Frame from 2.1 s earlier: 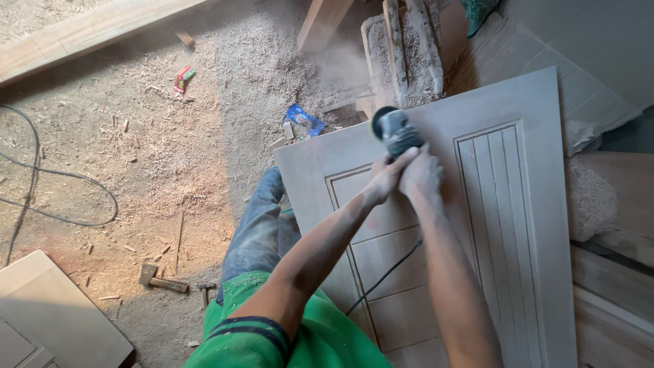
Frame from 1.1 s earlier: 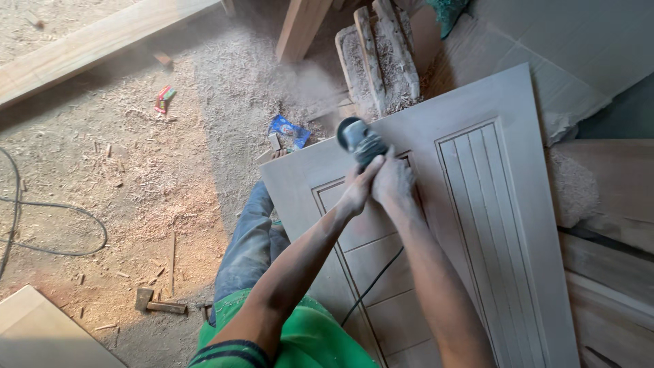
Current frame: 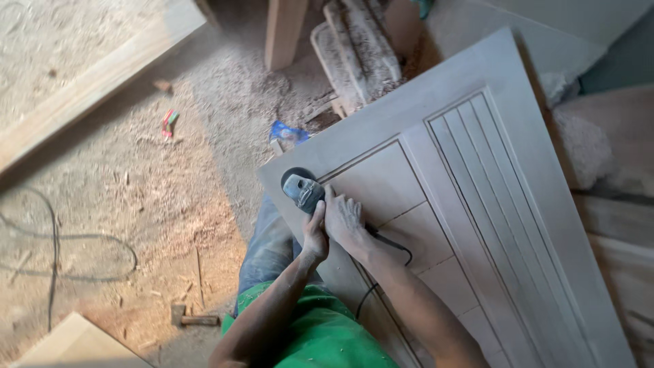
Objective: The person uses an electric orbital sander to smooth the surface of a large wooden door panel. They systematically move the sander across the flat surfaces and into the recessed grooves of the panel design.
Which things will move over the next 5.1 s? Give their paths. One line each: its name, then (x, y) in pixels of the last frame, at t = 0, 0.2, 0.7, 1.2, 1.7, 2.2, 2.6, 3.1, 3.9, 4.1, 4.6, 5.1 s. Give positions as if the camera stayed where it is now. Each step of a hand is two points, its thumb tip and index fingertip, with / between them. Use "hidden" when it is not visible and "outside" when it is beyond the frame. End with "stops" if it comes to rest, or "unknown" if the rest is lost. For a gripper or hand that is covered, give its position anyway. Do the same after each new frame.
handheld electric sander: (304, 190) (360, 152) (459, 143) (505, 230) (471, 154) (454, 148) (498, 265) (476, 310) (371, 183) (389, 214) (374, 180) (395, 214)
left hand: (322, 202)/(329, 193) (375, 167)/(379, 162) (474, 162)/(464, 167) (516, 253)/(500, 248) (479, 174)/(469, 178) (459, 168)/(459, 170) (500, 289)/(486, 282) (471, 339)/(459, 315) (376, 205)/(370, 211) (392, 239)/(382, 236) (376, 203)/(365, 203) (394, 238)/(380, 232)
right hand: (328, 205)/(333, 185) (378, 169)/(387, 154) (463, 162)/(469, 163) (496, 243)/(500, 246) (468, 174)/(465, 175) (449, 170)/(455, 170) (494, 285)/(505, 288) (457, 316)/(468, 314) (358, 210)/(371, 209) (397, 237)/(389, 223) (367, 199)/(372, 200) (382, 233)/(395, 236)

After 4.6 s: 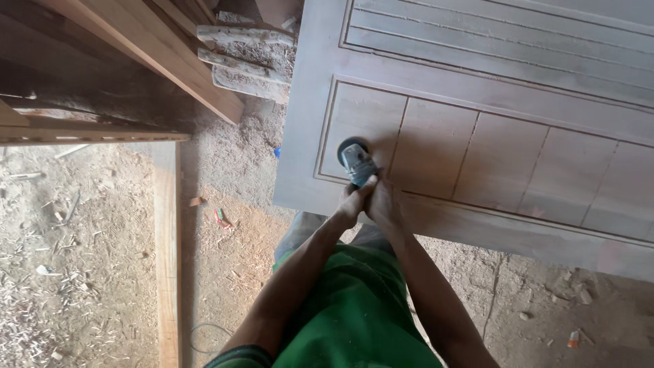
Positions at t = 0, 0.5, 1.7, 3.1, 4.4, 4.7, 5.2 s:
handheld electric sander: (358, 163) (398, 168) (483, 169) (386, 189) (295, 146) (303, 150) (403, 180)
large grooved wooden door: (542, 107) (542, 107) (589, 116) (548, 88) stops
left hand: (374, 178)/(373, 181) (415, 187)/(407, 188) (321, 164)/(311, 164) (340, 220)/(344, 216) (306, 162)/(309, 171) (315, 163)/(322, 175) (423, 200)/(414, 203)
right hand: (366, 181)/(371, 177) (401, 193)/(415, 183) (458, 194)/(482, 190) (377, 216)/(399, 206) (306, 166)/(311, 170) (319, 167)/(322, 171) (401, 208)/(421, 203)

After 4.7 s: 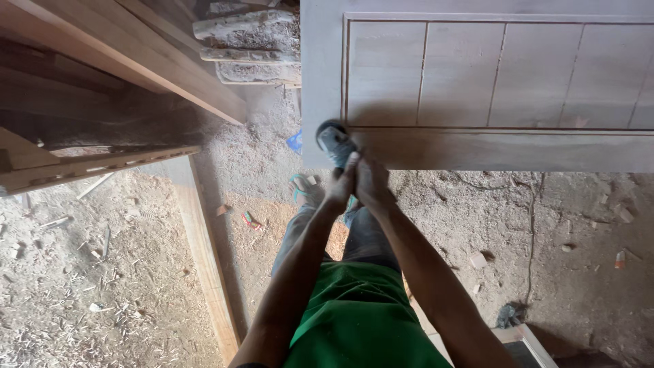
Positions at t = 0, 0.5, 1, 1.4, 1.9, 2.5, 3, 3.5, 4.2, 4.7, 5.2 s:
handheld electric sander: (336, 144) (441, 153) (482, 165) (409, 161) (326, 152) (381, 170) (498, 178) (572, 194) (413, 163) (566, 170) (593, 161)
left hand: (353, 155)/(357, 164) (468, 169)/(454, 172) (512, 187)/(492, 188) (432, 178)/(425, 178) (339, 167)/(346, 174) (400, 183)/(399, 185) (527, 196)/(509, 192) (604, 219)/(577, 217) (427, 174)/(428, 178) (598, 189)/(569, 189) (625, 183)/(589, 185)
right hand: (356, 157)/(358, 160) (443, 181)/(462, 171) (476, 195)/(497, 185) (415, 186)/(429, 175) (337, 173)/(348, 169) (390, 192)/(406, 182) (499, 204)/(519, 192) (552, 216)/(569, 211) (434, 175)/(437, 173) (567, 197)/(583, 185) (592, 180)/(598, 177)

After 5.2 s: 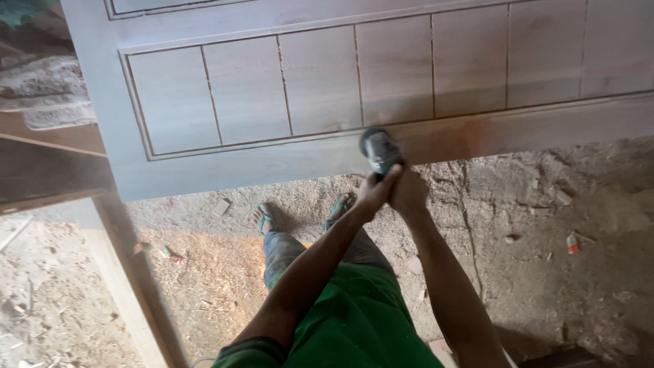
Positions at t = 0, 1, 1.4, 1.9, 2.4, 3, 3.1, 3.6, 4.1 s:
handheld electric sander: (381, 151) (397, 139) (461, 141) (441, 149) (350, 157) (440, 162) (454, 162) (525, 157) (525, 157)
left hand: (396, 169)/(391, 176) (415, 152)/(409, 156) (486, 156)/(473, 163) (461, 167)/(450, 173) (365, 170)/(368, 177) (463, 175)/(455, 173) (478, 176)/(468, 174) (559, 173)/(536, 174) (553, 177)/(529, 178)
right hand: (386, 171)/(397, 167) (412, 155)/(421, 152) (470, 161)/(483, 154) (448, 168)/(458, 165) (368, 172)/(376, 166) (458, 178)/(465, 173) (472, 179)/(479, 170) (538, 174)/(547, 168) (526, 176)/(536, 170)

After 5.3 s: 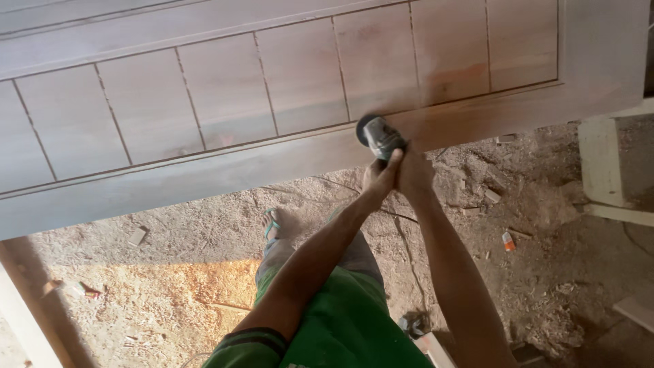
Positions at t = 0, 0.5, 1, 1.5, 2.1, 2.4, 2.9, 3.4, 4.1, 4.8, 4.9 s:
handheld electric sander: (381, 138) (349, 138) (338, 156) (451, 141) (409, 153) (338, 165) (449, 129) (529, 122) (410, 146) (603, 131) (603, 128)
left hand: (397, 153)/(391, 162) (362, 154)/(360, 164) (354, 169)/(358, 178) (474, 156)/(458, 164) (429, 168)/(417, 174) (354, 181)/(355, 186) (472, 143)/(459, 150) (557, 137)/(531, 147) (430, 161)/(424, 166) (632, 147)/(595, 157) (632, 146)/(591, 157)
right hand: (393, 153)/(402, 152) (363, 151)/(368, 152) (358, 168)/(366, 163) (463, 158)/(469, 153) (416, 175)/(429, 166) (358, 184)/(366, 175) (463, 145)/(469, 143) (531, 139)/(538, 138) (425, 164)/(432, 157) (593, 155)/(606, 149) (593, 156)/(608, 148)

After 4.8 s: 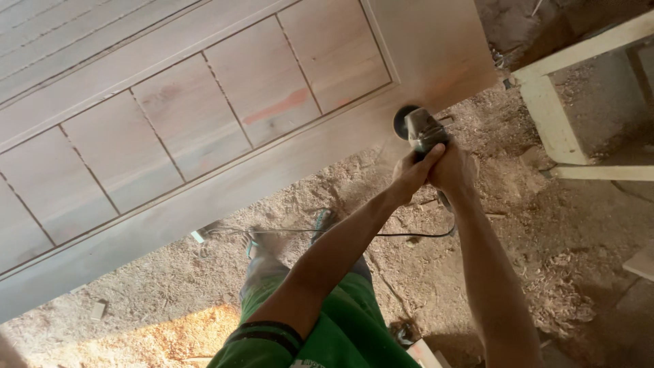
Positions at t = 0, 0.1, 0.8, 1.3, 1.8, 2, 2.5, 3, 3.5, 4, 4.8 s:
handheld electric sander: (422, 131) (422, 128) (304, 159) (386, 122) (410, 114) (357, 141) (432, 105) (471, 91) (412, 114) (430, 128) (478, 111)
left hand: (437, 149)/(431, 157) (438, 147)/(428, 157) (319, 170)/(332, 176) (407, 134)/(404, 142) (430, 125)/(422, 139) (382, 146)/(386, 160) (457, 113)/(447, 127) (496, 105)/(474, 117) (435, 127)/(429, 140) (449, 146)/(445, 157) (504, 125)/(482, 136)
right hand: (421, 158)/(435, 147) (422, 159)/(437, 146) (324, 177)/(331, 163) (396, 150)/(409, 137) (412, 140)/(428, 132) (375, 162)/(385, 155) (436, 135)/(449, 128) (473, 115)/(482, 114) (419, 140)/(428, 135) (439, 154)/(446, 151) (476, 134)/(490, 127)

